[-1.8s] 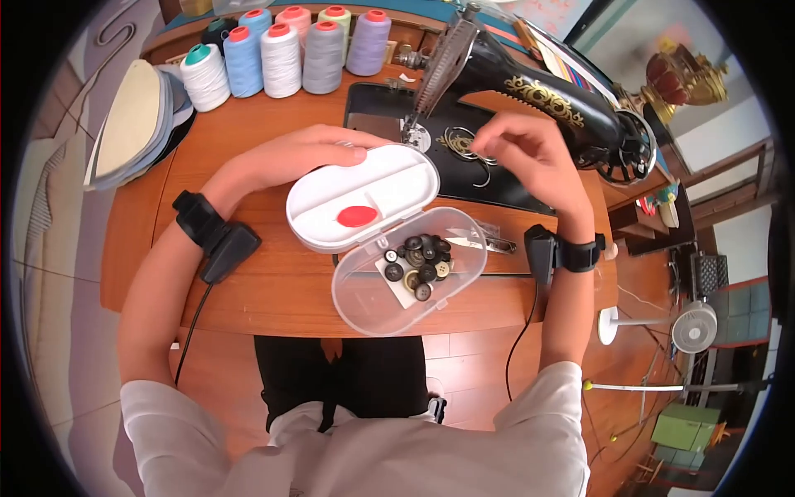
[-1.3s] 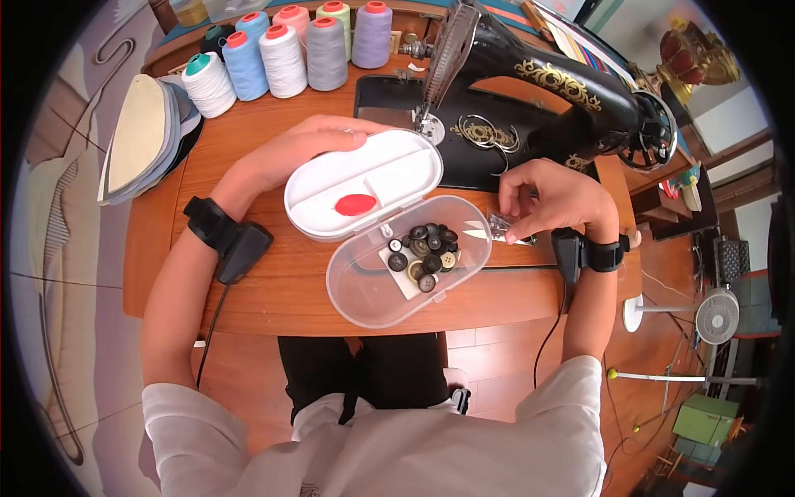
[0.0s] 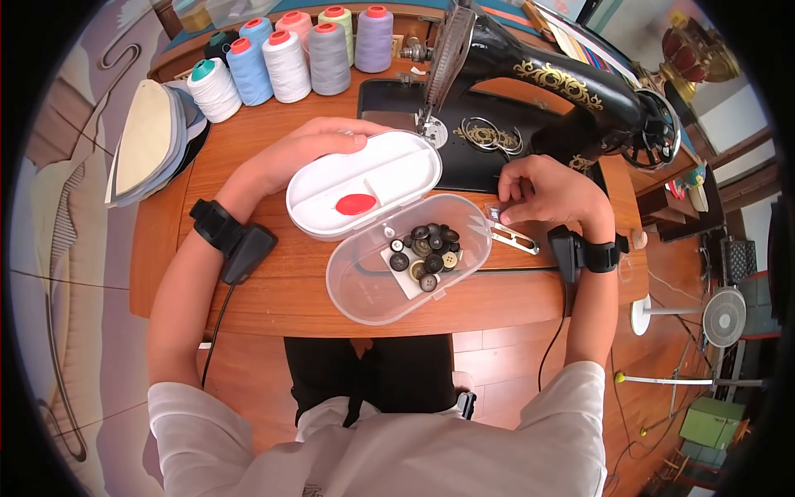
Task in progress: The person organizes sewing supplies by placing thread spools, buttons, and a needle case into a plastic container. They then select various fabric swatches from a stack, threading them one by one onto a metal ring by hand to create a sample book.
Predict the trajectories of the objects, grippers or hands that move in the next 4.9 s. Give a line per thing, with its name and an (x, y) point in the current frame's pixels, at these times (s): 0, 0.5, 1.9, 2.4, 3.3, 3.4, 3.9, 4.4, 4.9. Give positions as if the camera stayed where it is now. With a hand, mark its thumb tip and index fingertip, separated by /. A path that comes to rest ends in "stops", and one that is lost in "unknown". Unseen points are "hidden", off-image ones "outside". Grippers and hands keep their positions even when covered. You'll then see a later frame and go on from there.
clear plastic box with hinged lid: (407, 257) (413, 265) (427, 279) (427, 278) (422, 272) (423, 271) (421, 271) (419, 272) (418, 264)
white divided tray: (364, 183) (372, 190) (382, 203) (381, 202) (374, 195) (373, 194) (375, 194) (373, 195) (388, 183)
small clear packet of pins: (496, 214) (485, 168) (416, 202) (407, 204) (415, 194) stops
metal thread snips: (509, 237) (509, 237) hidden hidden (517, 243) (517, 243) (477, 187) (479, 125) (481, 123)
left hand: (367, 144)/(395, 140) (375, 150)/(402, 144) (385, 163)/(411, 156) (382, 160)/(406, 152) (376, 154)/(404, 145) (376, 152)/(404, 146) (376, 149)/(404, 146) (377, 158)/(405, 149) (376, 165)/(407, 142)
right hand: (507, 220)/(512, 202) (497, 185)/(509, 174) (445, 195)/(431, 185) (446, 225)/(420, 204) (502, 230)/(506, 212) (504, 234)/(509, 215) (494, 195)/(502, 189) (491, 138)/(494, 147) (491, 131)/(481, 138)

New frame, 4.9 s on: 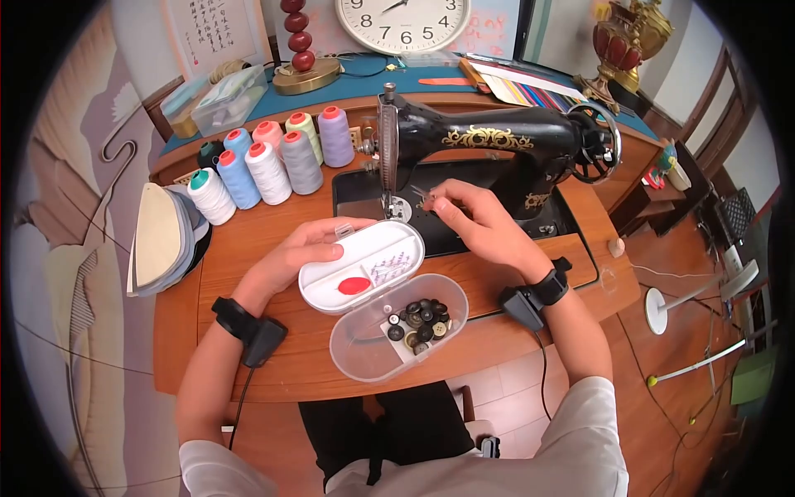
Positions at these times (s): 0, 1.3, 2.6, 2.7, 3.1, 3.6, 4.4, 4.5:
white divided tray: (361, 265) (379, 260) (385, 268) (385, 268) (381, 259) (379, 256) stops
metal thread snips: (426, 198) (415, 230) (388, 251) (388, 250) (388, 257) stops
left hand: (346, 253)/(373, 227) (329, 257)/(373, 231) (333, 268)/(376, 239) (333, 267)/(377, 238) (329, 259)/(374, 230) (327, 254)/(372, 226) (322, 239)/(371, 225) (321, 233)/(370, 224)
right hand: (436, 203)/(432, 209) (414, 244)/(417, 220) (410, 262)/(394, 251) (413, 253)/(397, 243) (419, 228)/(407, 207) (413, 256)/(401, 239) (417, 247)/(413, 239) (417, 245)/(414, 237)

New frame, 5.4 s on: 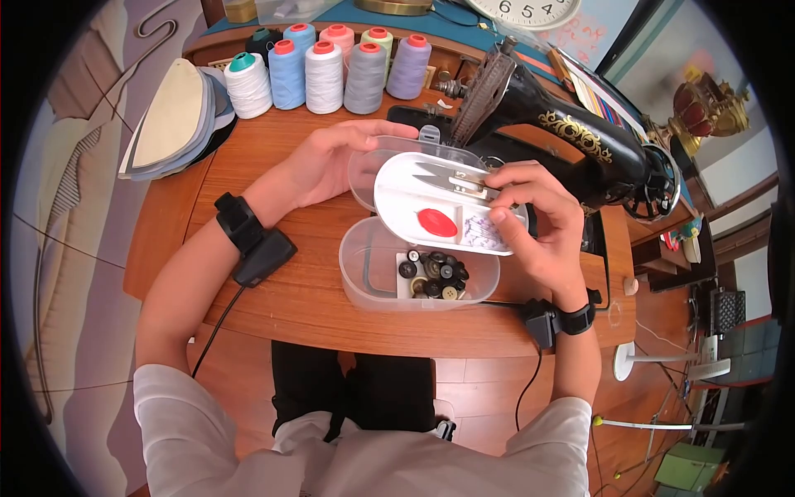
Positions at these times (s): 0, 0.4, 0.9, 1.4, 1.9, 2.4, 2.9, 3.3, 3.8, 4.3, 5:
clear plastic box with hinged lid: (419, 257) (410, 228) (409, 224) (408, 228) (407, 229) (407, 231) (410, 232) (410, 234) (415, 233) stops
white divided tray: (450, 205) (432, 229) (429, 225) (424, 232) (421, 231) (420, 234) (414, 238) stops
left hand: (376, 138)/(419, 136) (369, 115)/(399, 119) (365, 114)/(385, 117) (368, 120)/(390, 121) (369, 120)/(389, 123) (369, 120)/(390, 124) (371, 122)/(391, 123) (371, 122)/(392, 123) (368, 119)/(392, 122) (355, 100)/(394, 115) (389, 135)/(417, 144)
right hand: (493, 212)/(495, 205) (474, 229)/(475, 224) (470, 227)/(469, 221) (463, 233)/(462, 227) (460, 234)/(459, 228) (456, 238)/(458, 232) (429, 299)/(411, 227) (427, 298)/(405, 236) (460, 249)/(455, 200) (491, 189)/(510, 139) (522, 213)/(517, 158)

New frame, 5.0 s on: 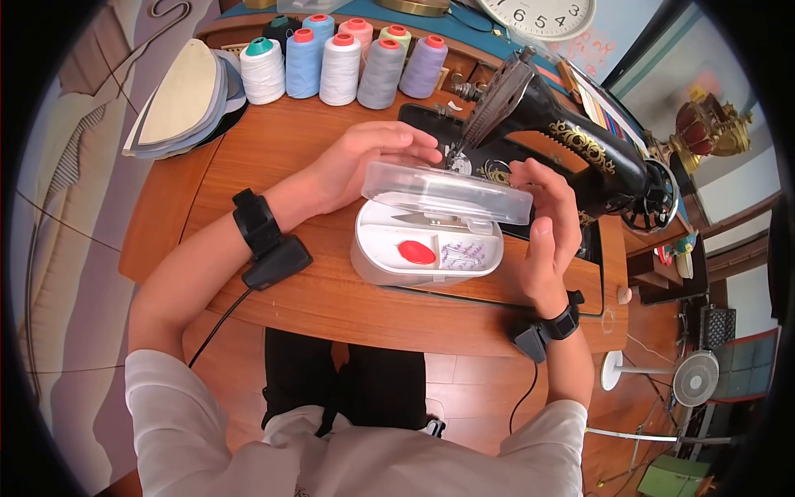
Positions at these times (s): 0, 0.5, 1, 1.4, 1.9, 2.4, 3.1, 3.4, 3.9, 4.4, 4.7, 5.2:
clear plastic box with hinged lid: (430, 232) (430, 237) (426, 237) (424, 236) (423, 237) (425, 236) (433, 241) (431, 240) (425, 249) (665, 248) (715, 289) (657, 252)
white divided tray: (430, 236) (430, 236) (430, 236) (430, 236) (424, 240) (425, 239) (428, 244) (427, 244) (429, 243) (656, 237) (712, 282) hidden
left hand: (407, 131)/(431, 142) (411, 145)/(437, 159) (416, 160)/(442, 169) (417, 167)/(441, 175) (421, 178)/(442, 185) (420, 179)/(440, 188) (423, 181)/(440, 192) (420, 182)/(439, 191) (415, 158)/(437, 183) stops
right hand: (532, 215)/(530, 163) (491, 260)/(494, 200) (439, 297)/(449, 230) (434, 290)/(448, 228) (432, 293)/(449, 231) (436, 278)/(449, 232) (439, 288)/(455, 223) (438, 294)/(457, 231) (456, 303)/(455, 199) (642, 299)/(689, 242) (708, 301)/(727, 289) (654, 245)/(674, 243)

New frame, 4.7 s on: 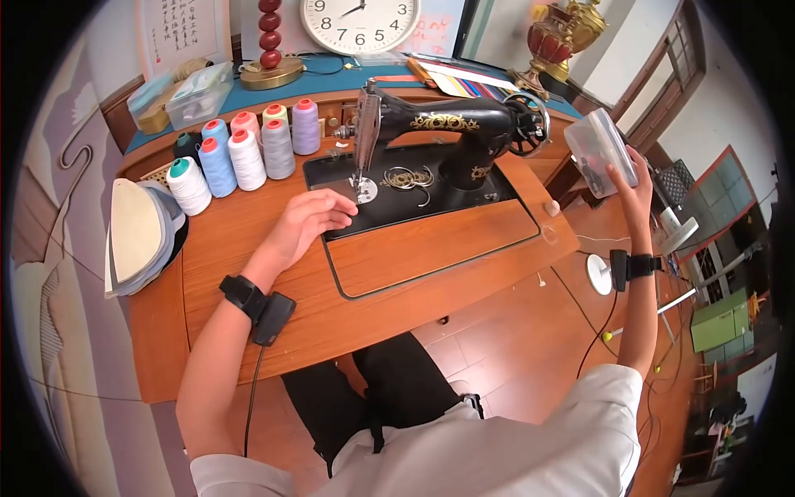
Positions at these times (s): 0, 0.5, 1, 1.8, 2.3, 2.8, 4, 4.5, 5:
clear plastic box with hinged lid: (600, 153) (549, 158) (525, 164) stops
right hand: (610, 165)/(625, 146) (549, 156)/(568, 143) (523, 158)/(542, 142) (591, 147)/(605, 138) (410, 184)/(407, 175) (408, 191)/(410, 186) (411, 184)/(410, 178) (423, 172)/(416, 166) (416, 178)/(413, 174)

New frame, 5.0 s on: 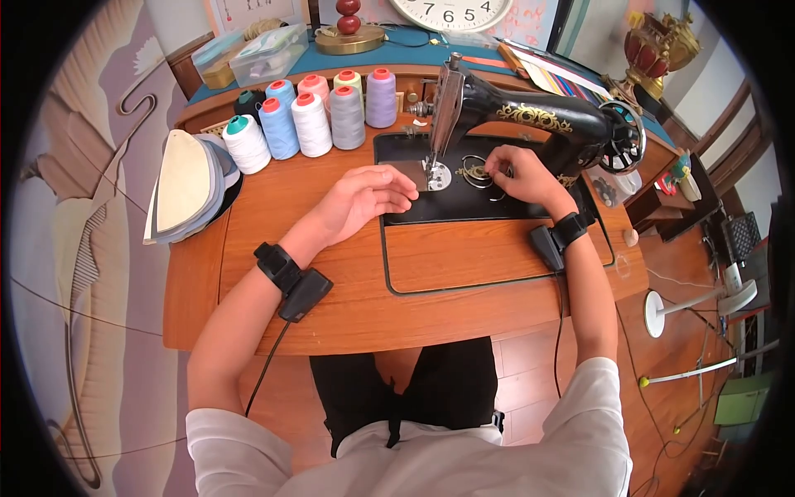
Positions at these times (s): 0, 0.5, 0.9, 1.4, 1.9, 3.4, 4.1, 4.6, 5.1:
metal binder ring: (481, 171) (482, 171) (480, 174) (478, 173) (485, 151) (505, 194) (525, 179) (515, 183) (459, 167)
cream fabric swatch: (183, 181) (183, 181) (183, 181) (183, 181) (183, 181) (186, 175) (312, 167) (454, 247) (435, 252)
left hand: (385, 171)/(409, 186) (384, 170)/(408, 187) (382, 170)/(408, 185) (381, 169)/(408, 184) (382, 169)/(405, 186) (192, 158)/(167, 148) (280, 89)/(312, 91) (455, 213)/(462, 180) (433, 209)/(439, 180)
right hand: (495, 174)/(492, 169) (505, 168)/(490, 166) (497, 173)/(486, 167) (495, 168)/(492, 164) (506, 154)/(495, 143) (482, 168)/(485, 184) (502, 132)/(499, 182) (476, 154)/(497, 191) (464, 157)/(468, 180)

